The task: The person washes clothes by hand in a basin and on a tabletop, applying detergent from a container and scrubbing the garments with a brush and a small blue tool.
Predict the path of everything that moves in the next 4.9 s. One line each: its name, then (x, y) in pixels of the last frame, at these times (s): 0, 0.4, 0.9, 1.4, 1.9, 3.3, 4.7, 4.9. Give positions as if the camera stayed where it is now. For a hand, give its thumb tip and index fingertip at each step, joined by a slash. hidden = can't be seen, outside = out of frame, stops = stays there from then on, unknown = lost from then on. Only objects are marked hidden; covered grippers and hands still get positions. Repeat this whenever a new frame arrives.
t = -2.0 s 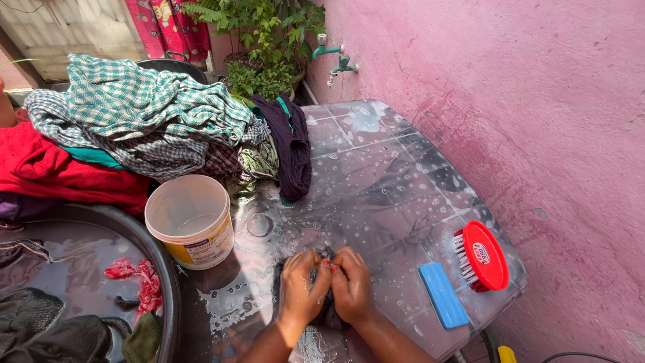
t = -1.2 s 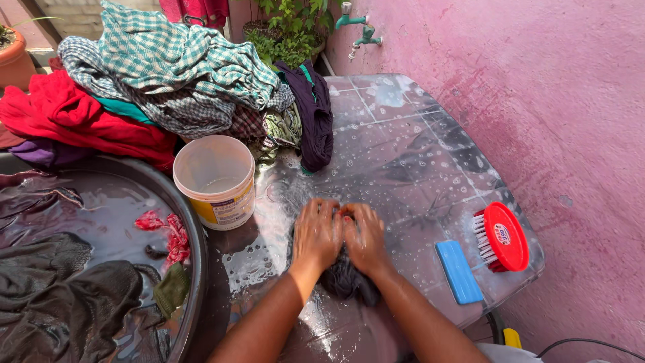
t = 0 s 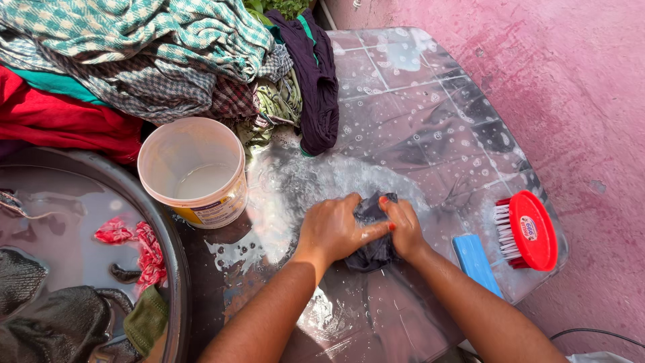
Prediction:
dark gray-blue garment: (371, 232) (367, 208) (345, 260) (354, 228) outside (291, 86) stops
maroon shirt: (12, 204) (12, 204) (12, 204) (12, 204) (12, 204) (12, 204) (19, 202) outside
left hand: (390, 228)/(356, 212) (370, 172)/(349, 183) (332, 300)/(320, 253) (273, 294)/(260, 257) (269, 271)/(263, 244) outside/(185, 304) outside outside
right hand: (386, 208)/(382, 209) (383, 167)/(373, 170) (334, 328)/(349, 287) (399, 208)/(404, 177) outside (325, 216)/(333, 180) (326, 213)/(331, 182) (309, 213)/(309, 188)

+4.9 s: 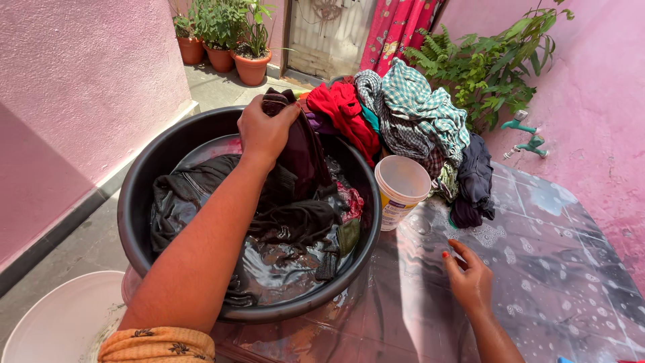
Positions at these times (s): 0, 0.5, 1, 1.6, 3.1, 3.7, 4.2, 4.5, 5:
maroon shirt: (298, 151) (287, 104) (306, 117) (314, 131) (530, 268) stops
white plastic tub with yellow label: (400, 192) (400, 192) (400, 192) (400, 192) (400, 192) (423, 159) (294, 119) (280, 137) (282, 148)
left hand: (296, 107)/(281, 104) (239, 46)/(241, 36) (244, 64)/(246, 64) (267, 84)/(266, 84) (320, 215)/(305, 205) (321, 210)/(320, 190) (285, 111)/(272, 88) (313, 157)/(309, 124) (305, 171)/(314, 141)
right hand: (443, 253)/(450, 238) (282, 181)/(291, 150) (352, 114)/(330, 105) (360, 128)/(340, 118) (444, 238)/(448, 211) (421, 193)/(428, 185) (293, 150)/(307, 151) (302, 194)/(292, 180) (314, 206)/(306, 191)

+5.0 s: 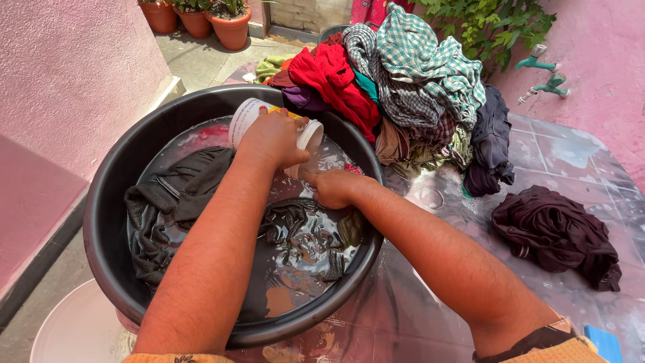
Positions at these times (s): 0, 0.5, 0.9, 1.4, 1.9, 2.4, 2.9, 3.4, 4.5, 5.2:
maroon shirt: (554, 234) (554, 234) (554, 234) (554, 234) (554, 234) (554, 234) (546, 231) (496, 262) (486, 259) (565, 210)
white plastic tub with yellow label: (272, 134) (279, 130) (280, 119) (410, 124) (395, 169) (406, 169) stops
left hand: (301, 157)/(306, 121) (308, 132)/(304, 119) (254, 99)/(247, 101) (368, 80)/(370, 58) (384, 130)/(386, 124) (475, 276)/(476, 255) (368, 297)/(382, 272) (416, 285)/(416, 247) (444, 263)/(437, 240) (457, 232)/(463, 218)
right hand: (315, 192)/(305, 176) (327, 193)/(317, 181) (449, 234)/(446, 218) (453, 281)/(463, 257) (459, 285)/(468, 262) (486, 294)/(492, 270) (535, 258)/(551, 227) (457, 301)/(463, 295) (602, 252)/(617, 222) outside

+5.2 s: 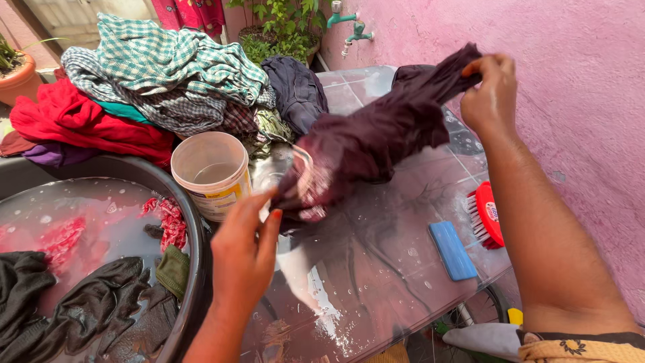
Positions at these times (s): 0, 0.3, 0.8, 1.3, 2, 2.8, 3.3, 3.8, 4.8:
maroon shirt: (363, 141) (360, 186) (384, 179) (383, 184) (357, 208) (348, 219) (378, 203) (351, 241) (368, 175)
left hand: (268, 215)/(269, 199) (282, 256)/(281, 243) (321, 216)/(303, 199) (251, 140)/(247, 135) (320, 272)/(316, 254) (297, 213)/(286, 187) (310, 235)/(310, 224) (313, 212)/(285, 186) (308, 98)/(268, 75)
right hand: (469, 88)/(462, 77) (394, 185)/(395, 165) (453, 134)/(458, 127) (525, 188)/(526, 181) (429, 247)/(424, 225) (422, 148)/(437, 142) (515, 116)/(502, 104) (419, 196)/(421, 182) (466, 62)/(458, 14)

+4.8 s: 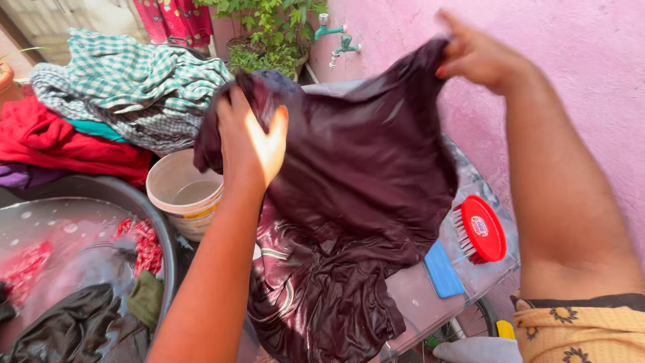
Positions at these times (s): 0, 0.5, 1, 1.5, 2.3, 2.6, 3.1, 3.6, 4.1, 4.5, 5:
maroon shirt: (343, 202) (338, 223) (326, 238) stops
white plastic tub with yellow label: (185, 194) (185, 194) (185, 194) (185, 194) (185, 194) (193, 189) (228, 194) (197, 205) (189, 194) stops
blue soap bar: (442, 269) (442, 269) (442, 269) (431, 253) (322, 213) (318, 210) (311, 212) (314, 209) (320, 210) (320, 233) (274, 245)
left hand: (282, 117)/(240, 93) (309, 263)/(293, 222) (223, 288)/(222, 256) (221, 309)/(223, 290) (272, 276)/(248, 238) (231, 199)/(216, 188) (265, 214)/(265, 212) (221, 222)/(221, 210) (273, 266)/(261, 228) (274, 316)/(243, 263) (226, 319)/(236, 291)
right hand: (444, 77)/(436, 29) (422, 181)/(426, 173) (477, 122)/(480, 114) (426, 254)/(435, 218) (313, 220)/(323, 189) (314, 217)/(324, 186) (318, 217)/(324, 186) (321, 211)/(321, 189) (322, 211)/(326, 191) (335, 251)/(326, 240) (300, 268)/(287, 253)

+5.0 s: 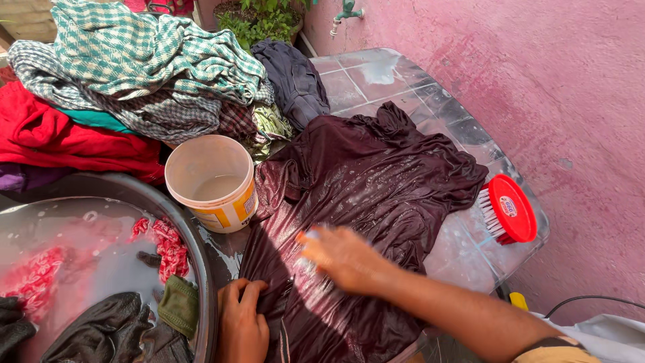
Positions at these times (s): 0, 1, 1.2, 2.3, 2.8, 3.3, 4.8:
maroon shirt: (358, 217) (358, 217) (358, 217) (358, 217) (360, 234) (357, 229) (354, 229)
blue soap bar: (312, 240) (344, 200) (353, 164) (471, 237) (419, 238) (489, 241) (327, 187)
left hand: (253, 313)/(262, 284) (270, 295)/(274, 275) (260, 304)/(266, 292) (410, 323)/(412, 292) (421, 360)/(381, 303) (373, 307)/(365, 260) (338, 333)/(289, 260)
right hand: (328, 259)/(314, 244) (315, 200)/(316, 205) (354, 189)/(345, 182) (460, 214)/(460, 208) (426, 215)/(421, 205) (481, 204)/(482, 196) (330, 197)/(323, 182)

